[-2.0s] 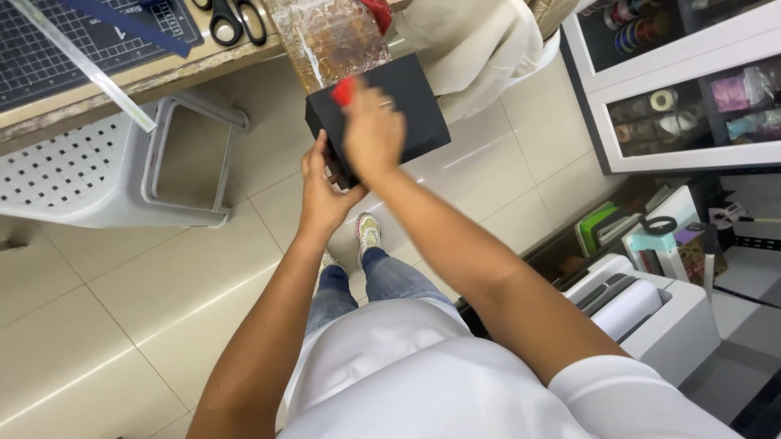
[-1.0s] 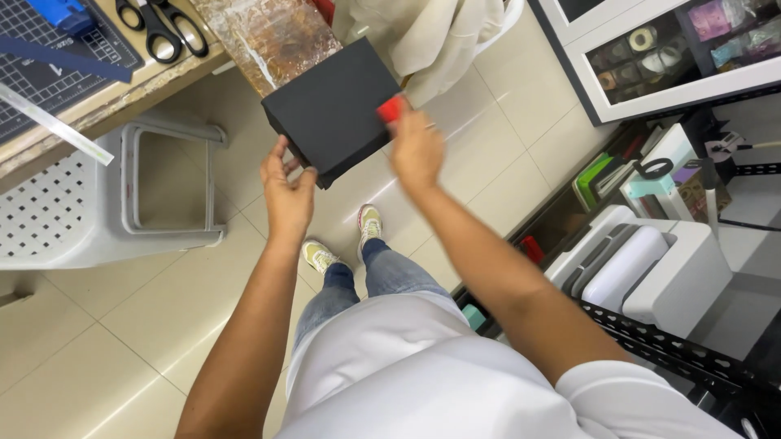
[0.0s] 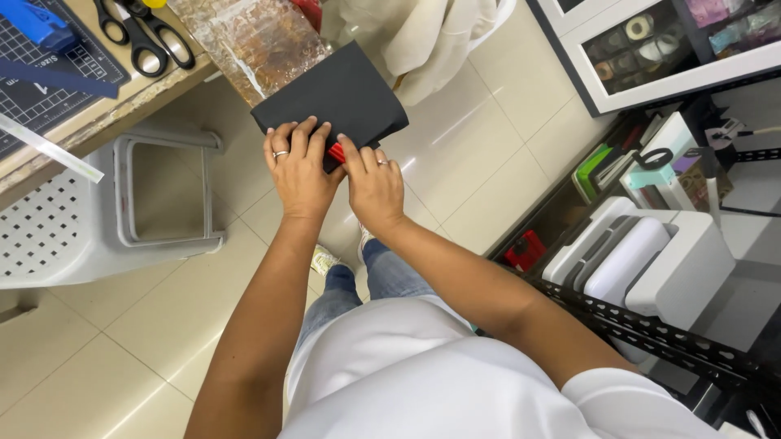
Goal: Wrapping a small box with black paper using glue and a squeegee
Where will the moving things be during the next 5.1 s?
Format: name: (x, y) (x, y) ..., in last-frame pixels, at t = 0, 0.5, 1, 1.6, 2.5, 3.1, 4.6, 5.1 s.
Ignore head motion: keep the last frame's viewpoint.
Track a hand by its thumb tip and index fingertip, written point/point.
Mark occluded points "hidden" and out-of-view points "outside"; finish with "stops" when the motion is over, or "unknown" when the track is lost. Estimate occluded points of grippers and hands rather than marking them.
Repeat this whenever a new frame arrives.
red plastic squeegee: (338, 152) (405, 111) (382, 125) (324, 163) (358, 139) (351, 127) (380, 108) (408, 121)
small box wrapped in black paper: (331, 104) (329, 107) (331, 106) (324, 116) (324, 117) (321, 120) (329, 128) (326, 126)
left hand: (346, 166)/(327, 126) (343, 168)/(327, 129) (344, 169)/(327, 129) (334, 176)/(263, 157) (333, 178)/(262, 156) (347, 182)/(278, 131) (388, 83)/(368, 86) (385, 77)/(366, 74)
right hand: (353, 158)/(351, 127) (400, 129)/(406, 103) (388, 136)/(394, 107) (342, 167)/(339, 140) (355, 158)/(351, 127) (358, 139)/(350, 108) (394, 105)/(385, 102) (421, 116)/(407, 117)

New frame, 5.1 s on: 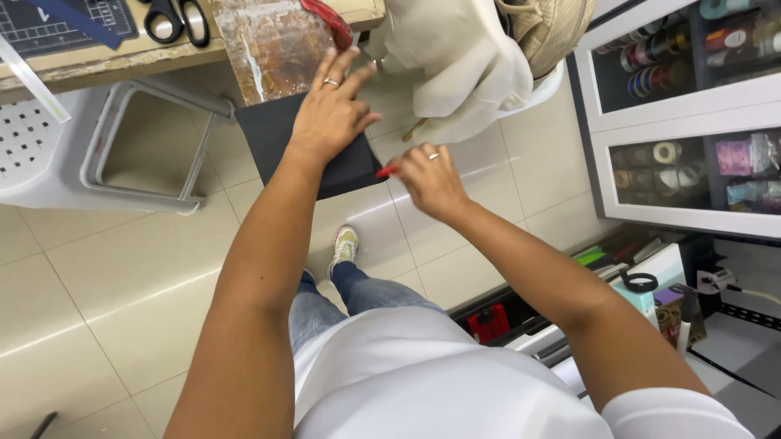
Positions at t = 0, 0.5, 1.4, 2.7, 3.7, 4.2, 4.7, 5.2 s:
red plastic squeegee: (388, 171) (341, 108) (265, 125) (252, 169) (277, 196) (267, 191) (347, 99) (258, 116)
left hand: (383, 120)/(366, 110) (330, 192)/(309, 139) (318, 194)/(233, 144) (312, 198)/(244, 155) (311, 197)/(242, 152) (301, 195)/(240, 158) (292, 202)/(239, 159) (282, 212)/(243, 164)
right hand: (403, 170)/(389, 166) (355, 117)/(346, 108) (282, 135)/(270, 126) (273, 177)/(264, 170) (290, 192)/(281, 188) (289, 181)/(271, 173) (346, 127)/(349, 82) (290, 142)/(288, 87)

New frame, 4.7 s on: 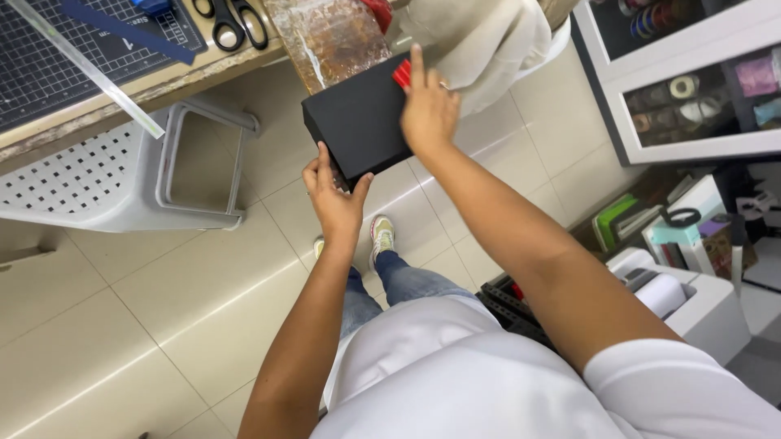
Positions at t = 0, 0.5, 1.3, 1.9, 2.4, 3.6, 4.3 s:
red plastic squeegee: (404, 74) (327, 106) (373, 148) (365, 161) (492, 141) (385, 135) (352, 125)
small box wrapped in black paper: (369, 118) (378, 120) (381, 118) (384, 123) (389, 112) (388, 125) (387, 121)
left hand: (369, 179)/(319, 147) (362, 190)/(323, 151) (317, 168)/(330, 154) (330, 168)/(335, 154) (403, 172)/(366, 127) (389, 170)/(329, 142) (387, 172)/(329, 144)
right hand: (404, 101)/(406, 57) (355, 126)/(352, 72) (381, 164)/(388, 128) (380, 167)/(389, 134) (486, 154)/(507, 130) (400, 127)/(388, 119) (370, 133)/(360, 127)

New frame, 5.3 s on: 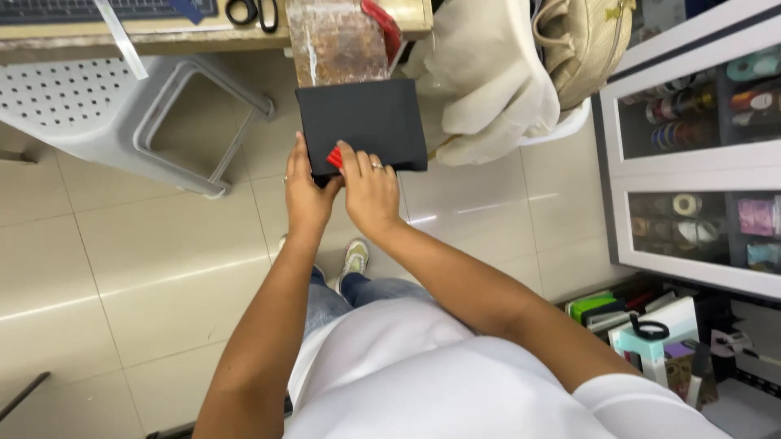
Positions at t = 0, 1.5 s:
red plastic squeegee: (337, 157) (338, 63)
small box wrapped in black paper: (361, 127) (364, 165)
left hand: (347, 180)/(299, 134) (338, 190)/(297, 168)
right hand: (346, 172)/(348, 143) (417, 149)/(406, 147)

